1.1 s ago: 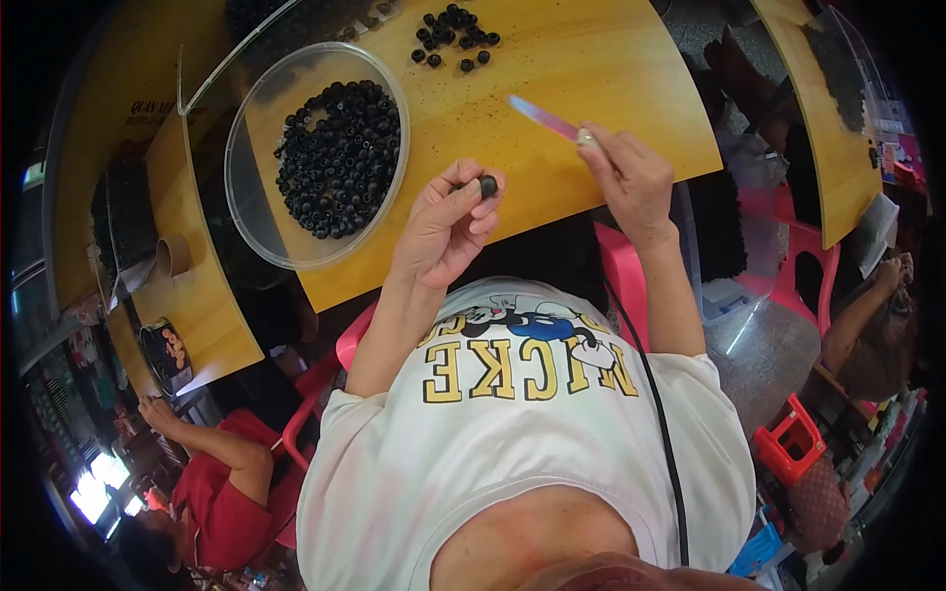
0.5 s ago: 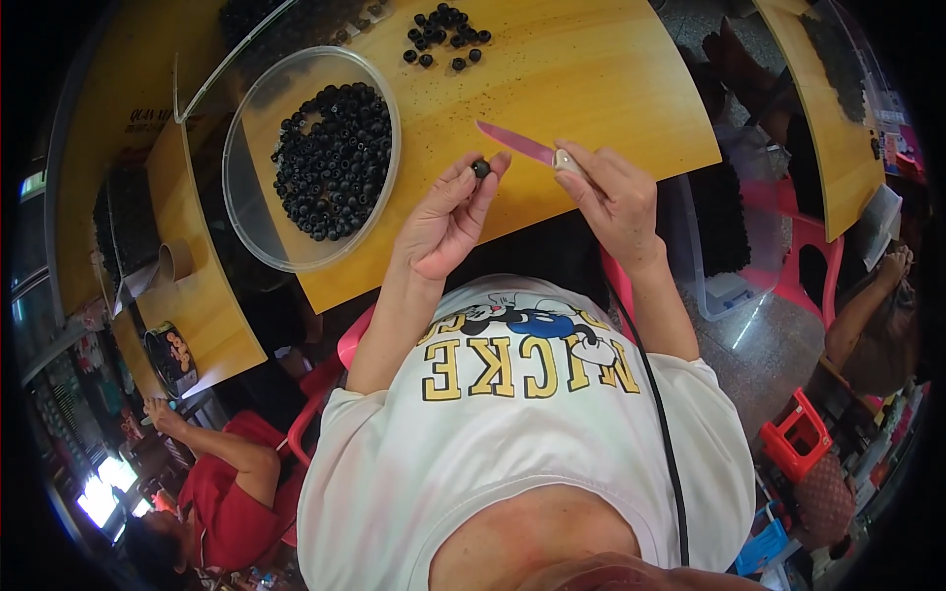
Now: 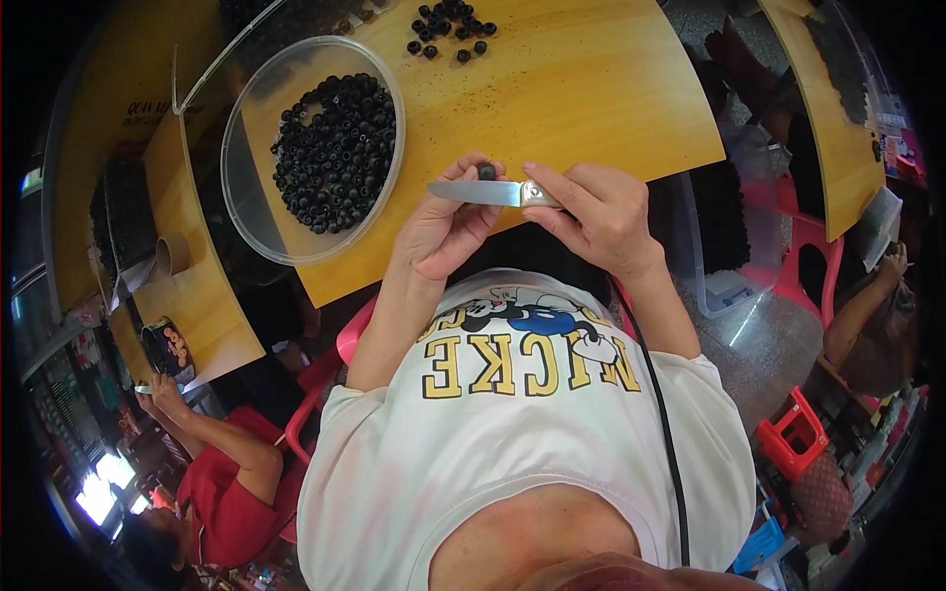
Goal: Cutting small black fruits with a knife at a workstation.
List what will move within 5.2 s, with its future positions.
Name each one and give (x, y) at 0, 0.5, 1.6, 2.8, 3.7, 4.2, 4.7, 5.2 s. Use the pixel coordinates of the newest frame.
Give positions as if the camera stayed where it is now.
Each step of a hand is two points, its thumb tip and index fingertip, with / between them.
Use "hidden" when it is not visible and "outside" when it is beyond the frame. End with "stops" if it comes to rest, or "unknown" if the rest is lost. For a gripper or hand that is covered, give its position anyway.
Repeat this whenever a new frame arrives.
small steel knife: (511, 194) (517, 191) (569, 130) (584, 130) (520, 186) (533, 167) (561, 135) (521, 199)
small round black fruit: (486, 171) (487, 172) (245, 69) hidden hidden hidden hidden hidden
small round black fruit: hidden hidden hidden (418, 131) (491, 164) (489, 177) (490, 177) (486, 169)
left hand: (465, 171)/(477, 159) (471, 172)/(478, 162) (217, 58)/(238, 44) (394, 125)/(413, 105) (466, 162)/(486, 155) (472, 176)/(484, 165) (469, 173)/(488, 154) (466, 176)/(482, 158)
right hand: (538, 210)/(535, 169) (542, 207)/(539, 167) (585, 149)/(583, 132) (595, 149)/(592, 129) (541, 206)/(547, 163) (558, 185)/(561, 149) (581, 155)/(581, 132) (544, 216)/(547, 170)

